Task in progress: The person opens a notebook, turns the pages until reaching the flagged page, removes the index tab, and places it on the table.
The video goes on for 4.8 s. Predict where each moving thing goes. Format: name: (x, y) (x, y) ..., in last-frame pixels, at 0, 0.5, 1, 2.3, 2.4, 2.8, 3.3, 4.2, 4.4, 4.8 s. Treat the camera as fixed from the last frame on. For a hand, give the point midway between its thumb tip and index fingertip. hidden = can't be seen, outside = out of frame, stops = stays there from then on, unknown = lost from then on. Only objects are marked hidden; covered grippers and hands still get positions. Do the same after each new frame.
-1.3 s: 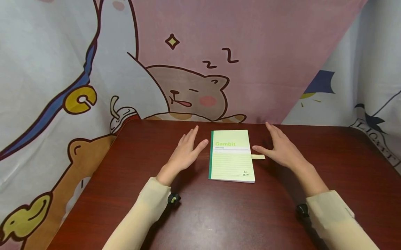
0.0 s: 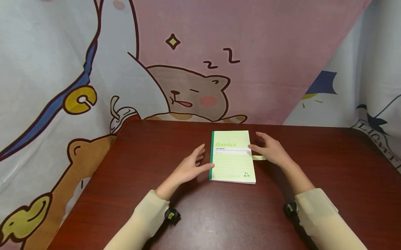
left hand: (213, 154) (213, 160) (216, 164) (216, 163) (216, 163) (215, 163) (215, 163) (216, 162) (216, 160) (219, 157)
right hand: (257, 140) (254, 142) (252, 143) (252, 143) (252, 143) (253, 139) (253, 136) (246, 130) (244, 129) (240, 129)

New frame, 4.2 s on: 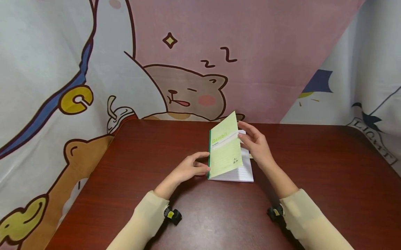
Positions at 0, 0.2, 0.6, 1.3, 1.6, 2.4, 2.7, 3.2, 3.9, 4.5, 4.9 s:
light green notebook: (229, 153) (228, 153) (227, 153) (225, 153) (225, 154) (225, 153) (224, 153) (220, 153) (215, 152) (211, 151) (210, 153)
left hand: (214, 161) (214, 159) (217, 156) (224, 144) (224, 142) (213, 142) (208, 142) (200, 143) (185, 146) (176, 153) (173, 157)
right hand: (243, 129) (241, 128) (238, 128) (228, 131) (225, 131) (230, 131) (232, 131) (235, 131) (241, 129) (246, 127) (247, 128)

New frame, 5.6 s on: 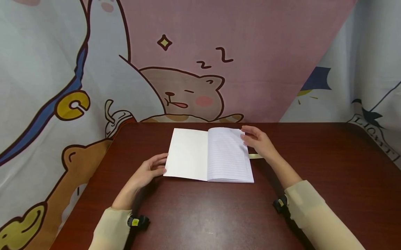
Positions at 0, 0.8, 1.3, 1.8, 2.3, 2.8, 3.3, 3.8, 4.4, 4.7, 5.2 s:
right hand: (246, 132) (247, 134) (246, 141) (244, 142) (244, 142) (242, 137) (243, 134) (242, 139) (236, 140) (233, 140) (227, 142)

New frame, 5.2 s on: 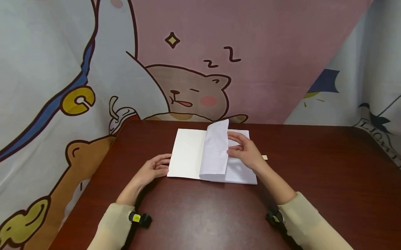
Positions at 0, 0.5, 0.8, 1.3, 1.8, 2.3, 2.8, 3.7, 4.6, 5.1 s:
right hand: (232, 142) (226, 144) (223, 143) (217, 143) (212, 143) (208, 143) (212, 140) (224, 138) (233, 135) (237, 133)

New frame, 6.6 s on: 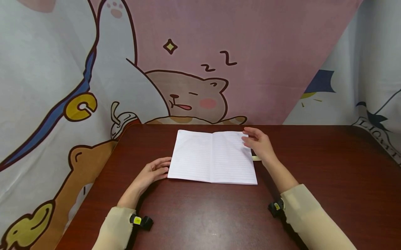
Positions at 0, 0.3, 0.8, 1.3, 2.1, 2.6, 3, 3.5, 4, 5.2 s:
right hand: (248, 133) (250, 133) (252, 133) (253, 134) (251, 141) (252, 140) (251, 138) (251, 138) (250, 140) (251, 136)

